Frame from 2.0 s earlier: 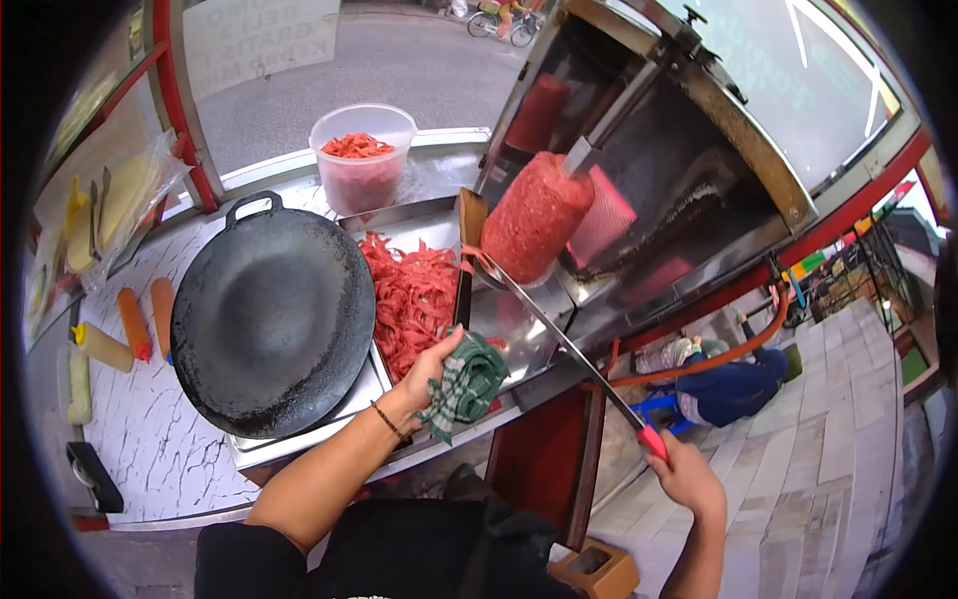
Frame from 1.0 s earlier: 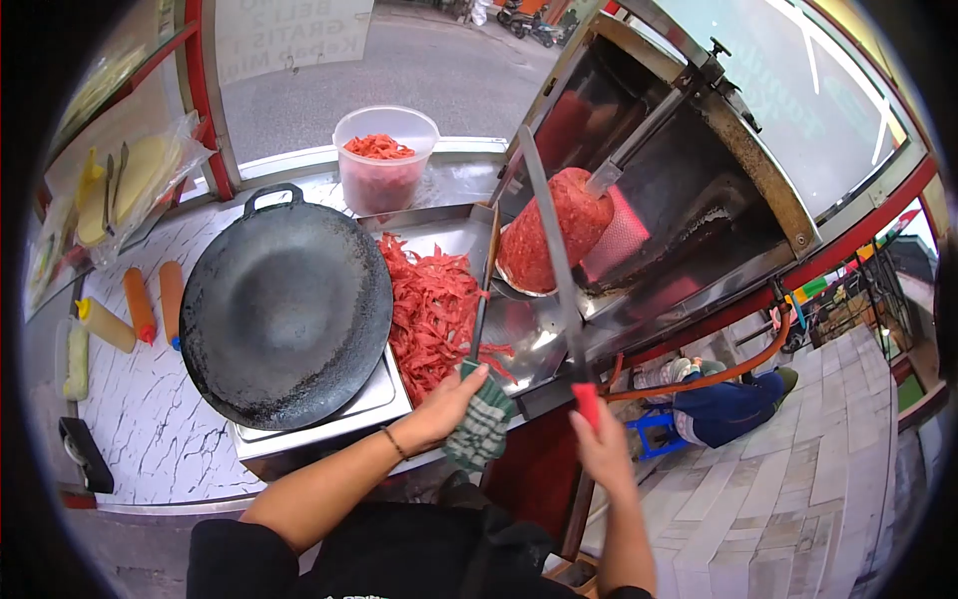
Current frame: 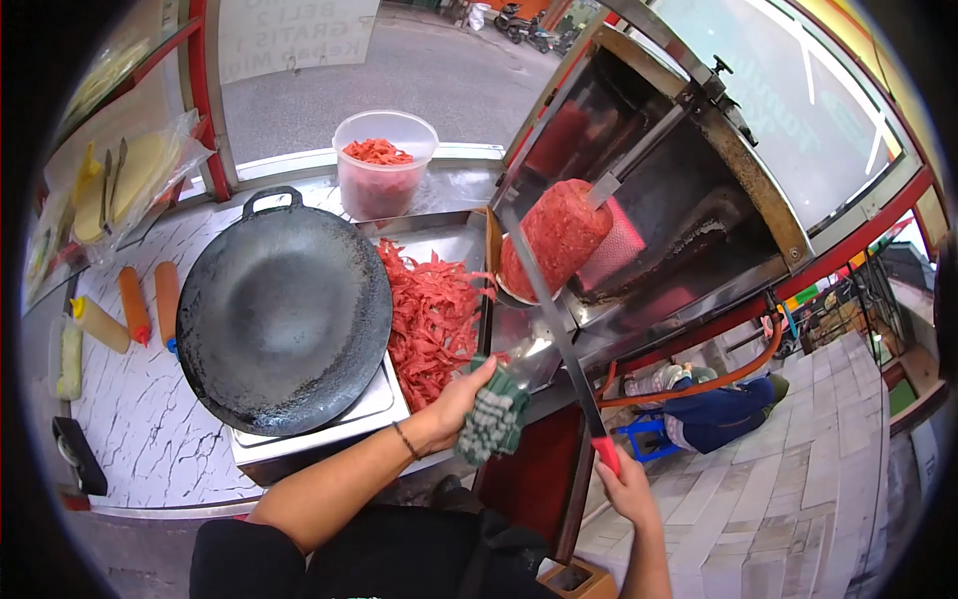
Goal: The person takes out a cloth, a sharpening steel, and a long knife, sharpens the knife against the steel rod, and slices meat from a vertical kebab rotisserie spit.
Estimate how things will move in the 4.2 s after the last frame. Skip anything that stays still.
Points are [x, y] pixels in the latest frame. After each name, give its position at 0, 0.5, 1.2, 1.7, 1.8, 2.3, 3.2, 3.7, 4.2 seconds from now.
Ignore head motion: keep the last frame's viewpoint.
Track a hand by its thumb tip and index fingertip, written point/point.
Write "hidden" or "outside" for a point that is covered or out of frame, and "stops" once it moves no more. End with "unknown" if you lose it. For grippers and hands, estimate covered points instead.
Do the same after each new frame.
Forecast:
long knife with red handle: [561, 337] [577, 222] [546, 266] [531, 325] [530, 302] [534, 312] [553, 249] [568, 238] [553, 264]
green checked cloth: [493, 413] [496, 444] [499, 434] [501, 426] [502, 424] [498, 416] [495, 437] [493, 445] [496, 435]
left hand: [490, 354]/[511, 387] [499, 395]/[504, 407] [504, 384]/[507, 402] [503, 371]/[507, 395] [505, 371]/[509, 397] [498, 357]/[517, 388] [495, 379]/[509, 402] [501, 394]/[505, 403] [503, 385]/[505, 399]
right hand: [595, 460]/[596, 445] [536, 351]/[536, 344] [513, 396]/[518, 375] [524, 434]/[531, 419] [530, 424]/[536, 411] [544, 433]/[550, 427] [546, 385]/[551, 384] [524, 362]/[526, 349] [517, 394]/[521, 374]

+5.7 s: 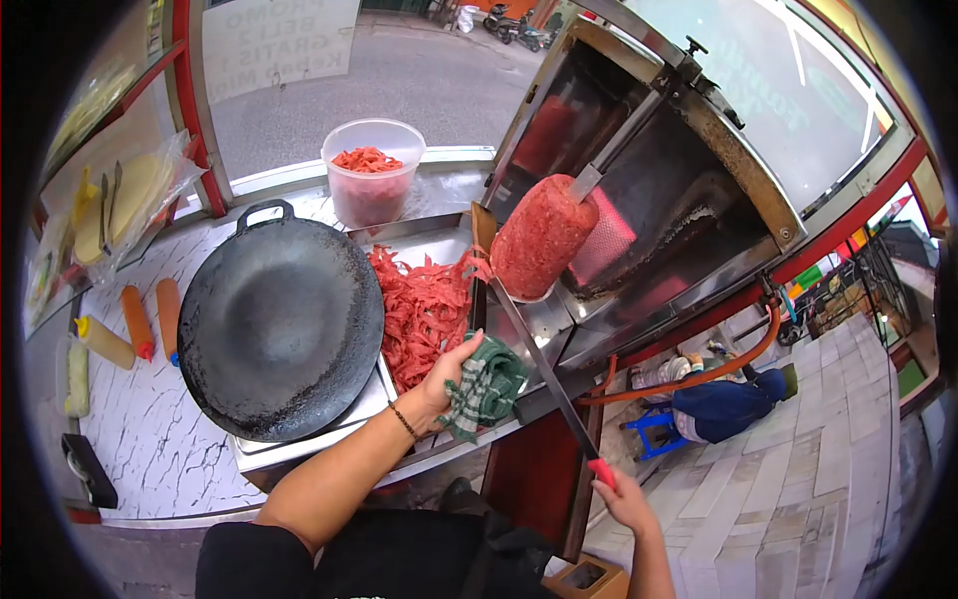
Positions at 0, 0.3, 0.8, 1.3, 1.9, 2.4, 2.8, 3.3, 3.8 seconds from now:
long knife with red handle: [545, 371] [552, 277] [531, 267] [524, 244] [537, 207] [521, 298] [517, 331] [556, 377] [567, 190]
green checked cloth: [484, 386] [476, 440] [495, 430] [498, 418] [496, 447] [502, 419] [502, 398] [452, 438] [494, 449]
left hand: [477, 325]/[506, 358] [481, 376]/[498, 403] [497, 380]/[504, 396] [499, 367]/[508, 386] [497, 395]/[502, 405] [502, 366]/[506, 388] [492, 339]/[514, 372] [462, 373]/[479, 407] [499, 400]/[500, 404]
right hand: [593, 479]/[594, 463] [557, 418]/[560, 402] [516, 381]/[523, 365] [531, 376]/[537, 372] [522, 350]/[529, 338] [524, 412]/[531, 395] [548, 449]/[551, 430] [613, 487]/[620, 483] [536, 335]/[537, 331]

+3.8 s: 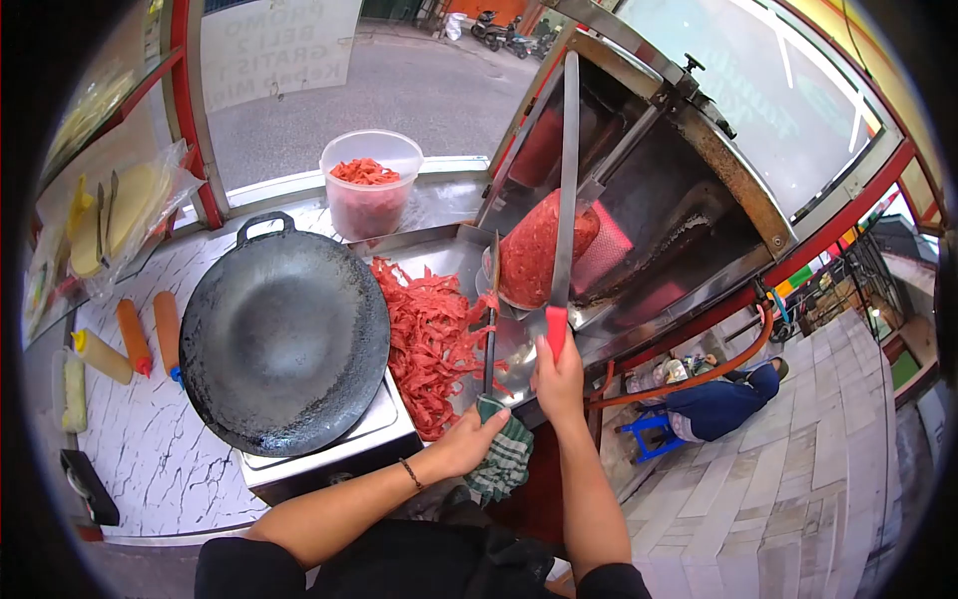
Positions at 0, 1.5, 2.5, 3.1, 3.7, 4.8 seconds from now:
long knife with red handle: [567, 202] [536, 353] [587, 370] [556, 257] [533, 236] [524, 259]
green checked cloth: [501, 455] [498, 399] [470, 398] [502, 452] [509, 429] [500, 433]
left hand: [505, 407]/[505, 412] [495, 343]/[518, 375] [468, 339]/[491, 363] [504, 404]/[504, 414] [509, 383]/[513, 399] [498, 379]/[510, 403]
right hand: [540, 343]/[540, 339] [573, 457]/[576, 443] [665, 452]/[673, 443] [552, 382]/[553, 379] [529, 374]/[534, 359] [542, 381]/[548, 368]

